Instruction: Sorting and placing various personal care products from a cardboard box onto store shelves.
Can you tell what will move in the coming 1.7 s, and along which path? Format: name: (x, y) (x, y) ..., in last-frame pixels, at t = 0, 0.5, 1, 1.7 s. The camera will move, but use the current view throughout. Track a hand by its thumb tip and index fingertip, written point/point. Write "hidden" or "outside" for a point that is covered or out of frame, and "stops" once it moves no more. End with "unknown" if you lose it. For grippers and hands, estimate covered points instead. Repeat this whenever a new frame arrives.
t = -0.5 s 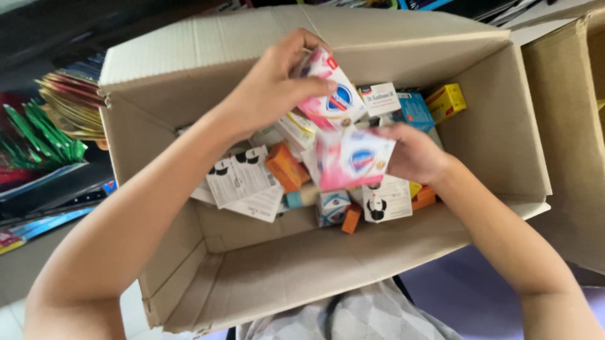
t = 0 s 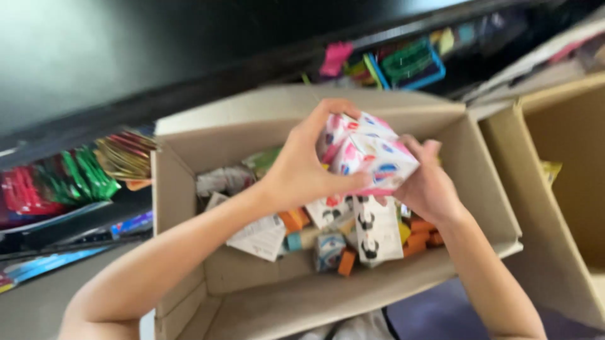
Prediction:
pink and white Safeguard soap box: (352, 130) outside outside outside
pink and white Safeguard soap box: (376, 165) outside outside outside
left hand: (363, 176)/(350, 115) outside outside outside
right hand: (430, 141)/(388, 145) outside outside outside

